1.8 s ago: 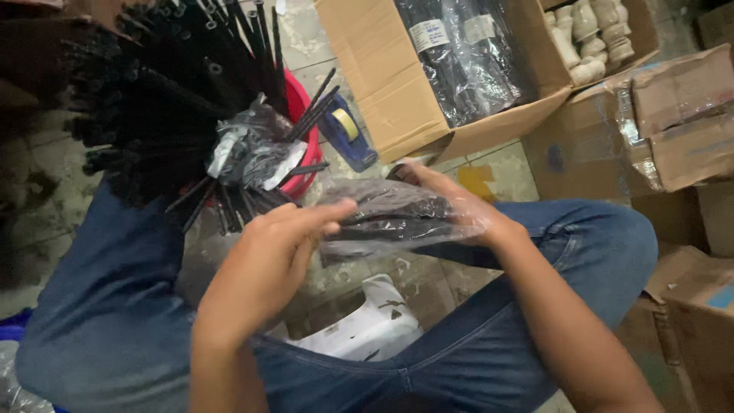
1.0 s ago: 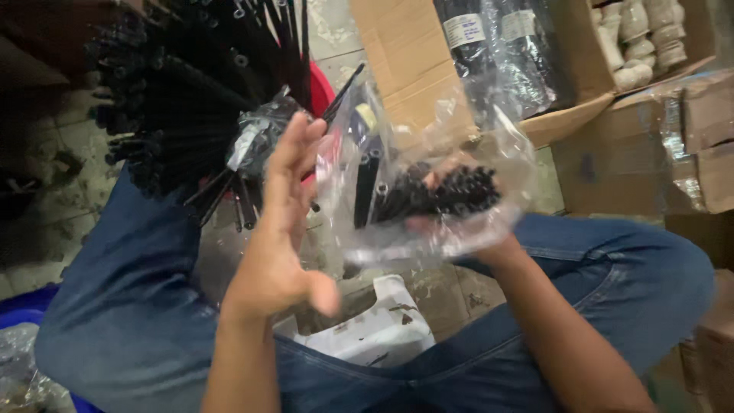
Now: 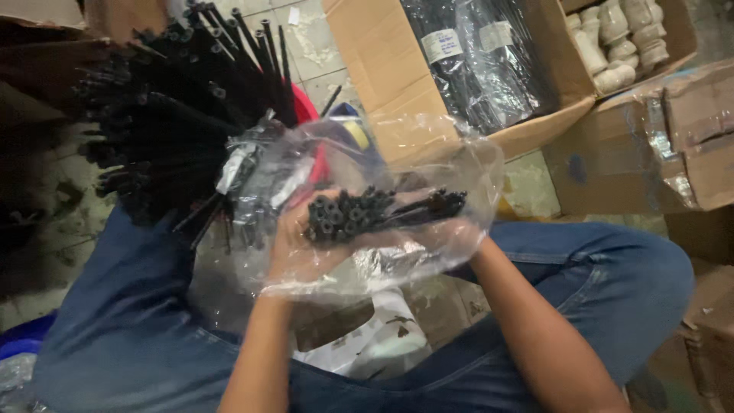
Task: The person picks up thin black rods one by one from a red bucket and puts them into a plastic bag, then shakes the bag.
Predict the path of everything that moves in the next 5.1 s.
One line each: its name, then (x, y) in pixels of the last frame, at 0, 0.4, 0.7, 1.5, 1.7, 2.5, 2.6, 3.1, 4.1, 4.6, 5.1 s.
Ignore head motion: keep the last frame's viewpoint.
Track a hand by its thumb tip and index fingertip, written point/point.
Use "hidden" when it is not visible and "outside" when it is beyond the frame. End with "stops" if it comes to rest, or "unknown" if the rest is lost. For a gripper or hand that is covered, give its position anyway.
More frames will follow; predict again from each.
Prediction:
clear plastic bag of black rods: (384, 212) (403, 233) (389, 219) (381, 237) (380, 229) (394, 235) (391, 240) (417, 254) stops
small bunch of thin black rods: (322, 126) (322, 126) (322, 126) (322, 126) (322, 126) (322, 126) (322, 126) (318, 129) (514, 104) hidden hidden
left hand: (366, 236)/(350, 196) (382, 262)/(381, 217) (386, 238)/(380, 212) (370, 267)/(356, 228) (375, 251)/(361, 220) (362, 250)/(364, 229) (362, 251)/(364, 228) (362, 259)/(371, 251) (369, 264)/(381, 241) (374, 268)/(382, 241) (373, 273)/(383, 239)
right hand: (368, 249)/(359, 189) (396, 239)/(392, 203) (382, 242)/(381, 220) (398, 248)/(386, 221) (398, 240)/(388, 206) (408, 238)/(397, 199) (411, 252)/(389, 191) (315, 122)/(332, 131) (655, 56)/(627, 46) unknown

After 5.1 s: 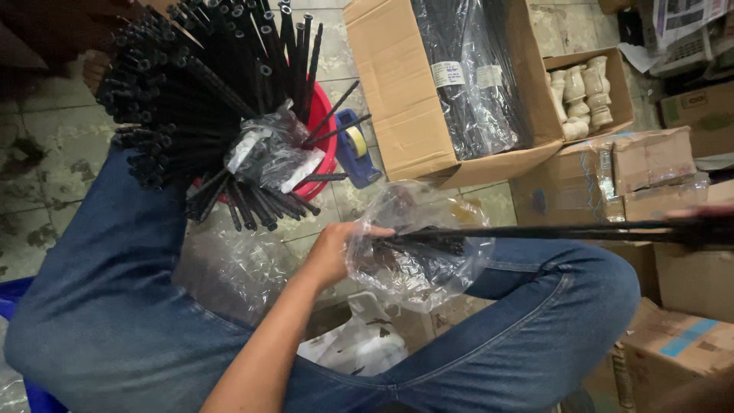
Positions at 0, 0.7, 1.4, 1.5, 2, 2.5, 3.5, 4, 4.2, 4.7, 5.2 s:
clear plastic bag of black rods: (419, 247) (415, 243) (402, 238) (395, 231) (412, 250) (397, 232) (408, 240) (411, 235) (413, 235) (407, 237) (400, 228)
pair of thin black rods: (337, 120) (337, 120) (337, 120) (337, 120) (337, 120) (337, 117) hidden hidden (551, 223) (418, 225) hidden
left hand: (374, 265)/(388, 233) (376, 261)/(392, 228) (379, 250)/(386, 225) (381, 254)/(385, 226) (378, 252)/(385, 235) (365, 236)/(377, 219) (367, 245)/(375, 225) (373, 249)/(379, 224) (372, 249)/(384, 221) (377, 247)/(383, 224) (376, 252)/(379, 227)

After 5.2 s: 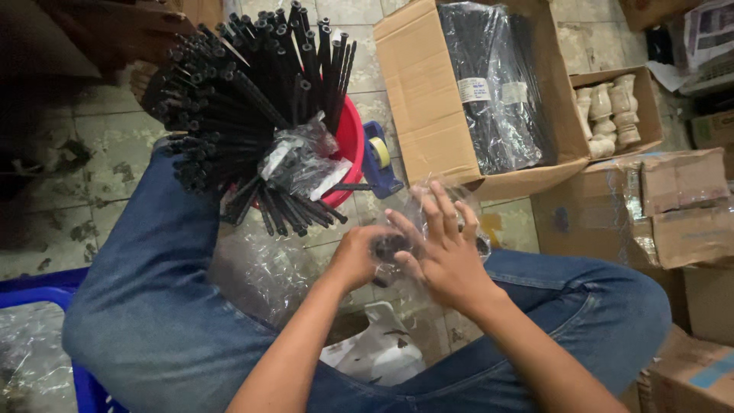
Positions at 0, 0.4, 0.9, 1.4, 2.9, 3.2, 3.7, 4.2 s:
clear plastic bag of black rods: (422, 241) (427, 265) (413, 244) (417, 241) (422, 231) (424, 234) (418, 234) (423, 261)
thin black rod: (352, 187) (352, 187) (350, 155) (350, 147) (445, 243) (442, 235) (416, 236) hidden
left hand: (397, 264)/(401, 239) (396, 264)/(400, 249) (406, 271)/(390, 242) (400, 269)/(393, 243) (394, 251)/(400, 232) (393, 250)/(399, 232) (395, 246)/(399, 234) (387, 269)/(402, 245)
right hand: (396, 252)/(389, 210) (389, 192)/(388, 176) (333, 171)/(339, 161) (335, 157)/(330, 154) (417, 247)/(416, 237) (448, 230)/(451, 212) (423, 241)/(413, 224) (422, 223)/(400, 186)

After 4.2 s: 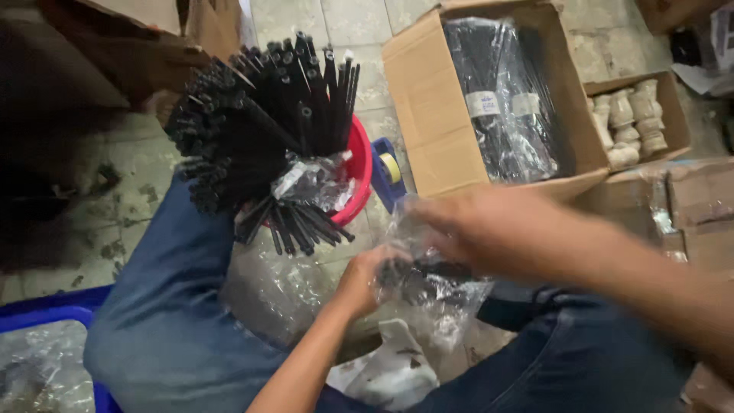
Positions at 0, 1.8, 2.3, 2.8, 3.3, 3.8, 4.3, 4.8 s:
clear plastic bag of black rods: (434, 278) (412, 248) (401, 251) (397, 243) (420, 250) (425, 252) (423, 244) (421, 245)
small bunch of thin black rods: hidden (558, 170) (459, 224) hidden hidden hidden hidden hidden
small bunch of thin black rods: hidden hidden hidden hidden (340, 90) (347, 104) (438, 148) (563, 209)
left hand: (397, 286)/(411, 261) (376, 257)/(384, 235) (390, 253)/(390, 233) (370, 273)/(370, 252) (372, 266)/(389, 248) (373, 264)/(390, 239) (382, 261)/(388, 233) (378, 268)/(387, 235)
right hand: (426, 242)/(404, 204) (558, 57)/(550, 49) (442, 239)/(437, 227) (401, 261)/(380, 236) (369, 87)/(372, 92) (345, 81)/(362, 99) unknown

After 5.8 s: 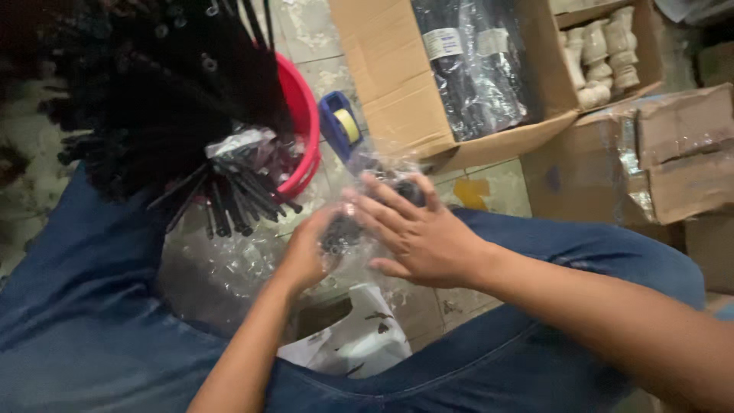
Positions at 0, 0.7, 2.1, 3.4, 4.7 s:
clear plastic bag of black rods: (373, 216) (368, 219) (397, 228) (336, 218) (215, 143)
left hand: (342, 252)/(351, 207) (339, 247)/(342, 230) (379, 271)/(398, 234) (321, 233)/(314, 211) (219, 173)/(219, 135)
right hand: (367, 265)/(347, 206) (402, 247)/(376, 197) (429, 233)/(419, 198) (392, 229)/(387, 213) (397, 262)/(381, 209)

